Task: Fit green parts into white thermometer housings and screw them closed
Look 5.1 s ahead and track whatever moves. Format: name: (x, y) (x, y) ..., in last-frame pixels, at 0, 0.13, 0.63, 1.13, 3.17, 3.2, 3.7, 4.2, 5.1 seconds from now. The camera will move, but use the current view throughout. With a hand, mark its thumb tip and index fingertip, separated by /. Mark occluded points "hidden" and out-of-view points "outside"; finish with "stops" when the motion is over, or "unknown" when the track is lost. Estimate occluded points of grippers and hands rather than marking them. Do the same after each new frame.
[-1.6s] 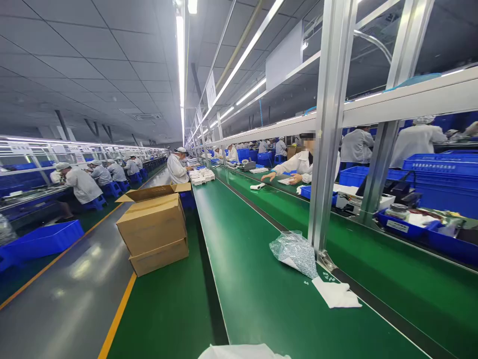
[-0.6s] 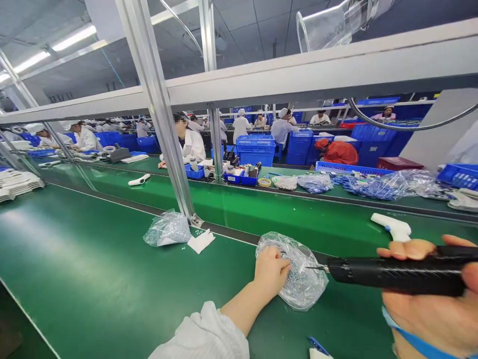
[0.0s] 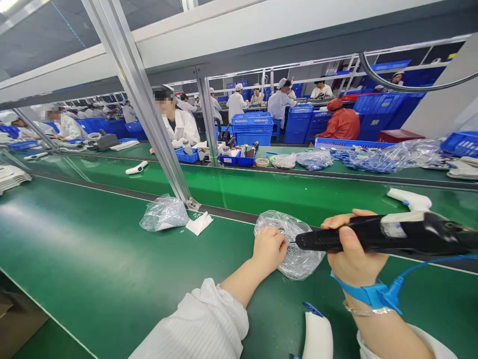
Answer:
black electric screwdriver: (388, 234) (384, 235) (375, 233) hidden (411, 304) stops
white and blue thermometer: (317, 337) (317, 337) (317, 337) (306, 316) (268, 350) (267, 349) (222, 327) (279, 349) (291, 344)
green battery: hidden hidden hidden hidden hidden hidden hidden (341, 291) (318, 276)
blue battery: hidden hidden hidden hidden hidden hidden hidden (376, 329) (339, 306)
left hand: (285, 243)/(285, 244) (286, 244)/(286, 244) (288, 245)/(287, 246) (315, 346)/(321, 333) (293, 309)/(329, 331) (294, 310)/(329, 328) (302, 281)/(315, 302) (308, 258)/(324, 270) (301, 258)/(318, 259)
right hand: (342, 228)/(358, 214) (335, 227)/(350, 215) (332, 227)/(346, 215) unknown

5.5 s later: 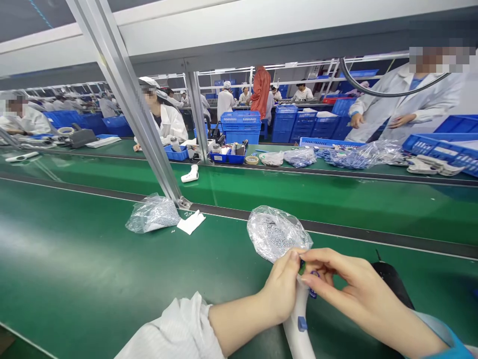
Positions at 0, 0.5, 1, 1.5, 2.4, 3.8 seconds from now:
white and blue thermometer: (299, 323) (296, 321) (298, 319) (296, 316) (301, 314) (311, 307)
blue battery: (313, 289) (303, 278) (308, 270) (328, 323) (315, 284) hidden
left hand: (296, 246)/(317, 268) (293, 249)/(310, 271) (288, 248)/(305, 256) (296, 262)/(293, 254) (297, 264)/(304, 267) (315, 303)/(311, 276)
right hand: (304, 272)/(293, 255) (306, 270)/(307, 270) (325, 259)/(305, 250) (326, 301)/(317, 286) (320, 292)/(306, 269) (327, 306)/(290, 266)

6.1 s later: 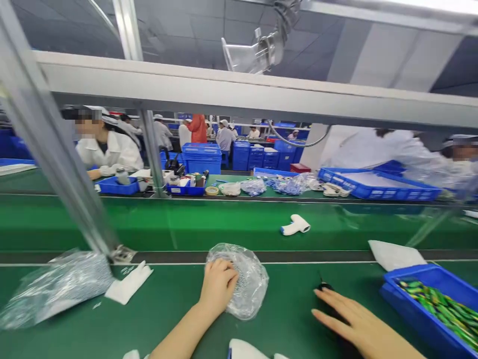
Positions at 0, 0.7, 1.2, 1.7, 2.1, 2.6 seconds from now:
black electric screwdriver: (332, 309) (312, 305) (284, 300) (256, 304) (257, 302) (253, 304)
left hand: (232, 275)/(237, 282) (229, 269)/(234, 273) (232, 286)/(231, 288) (235, 290)/(233, 291) (236, 289)/(233, 290) (236, 314)/(232, 304)

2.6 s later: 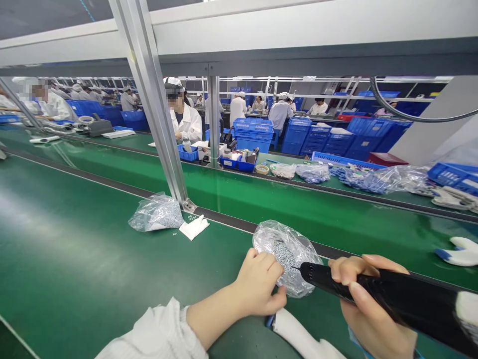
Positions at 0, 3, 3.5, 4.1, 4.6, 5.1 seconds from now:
black electric screwdriver: (407, 299) outside stops
white and blue thermometer: (305, 339) (313, 314) (305, 329) (299, 345) (301, 325) (301, 330)
pair of green batteries: hidden hidden hidden outside (317, 287) (312, 295)
left hand: (282, 284)/(278, 275) (312, 278)/(310, 282) (316, 279)/(313, 289) (316, 281)/(314, 287) (296, 275)/(302, 266) (292, 272)/(297, 262)
right hand: (353, 278)/(368, 258) outside outside outside (315, 288)/(314, 278) (321, 305)/(315, 283)

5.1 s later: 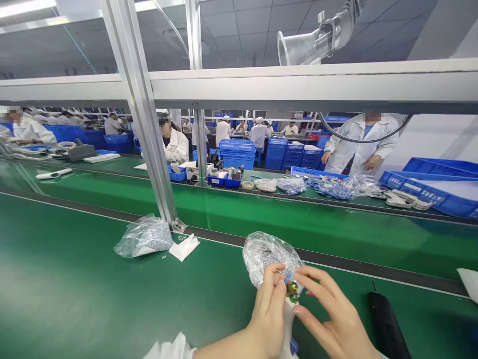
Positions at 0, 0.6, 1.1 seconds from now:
white and blue thermometer: (288, 329) (288, 328) (295, 347)
left hand: (278, 277)/(283, 268) (291, 303)/(292, 294) outside/(290, 301)
right hand: (301, 299)/(294, 280) (306, 289)/(273, 285) (296, 334)/(276, 299)

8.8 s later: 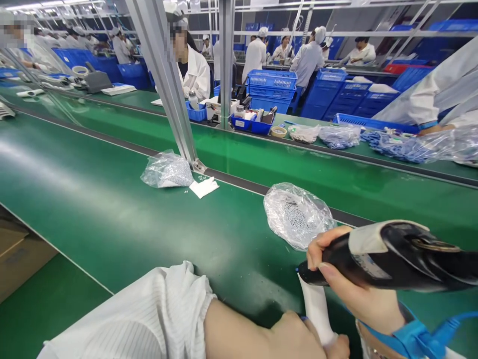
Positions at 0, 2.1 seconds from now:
black electric screwdriver: (388, 259) outside
white and blue thermometer: (317, 309) (356, 279)
left hand: (323, 358)/(338, 339) (388, 260)/(367, 276)

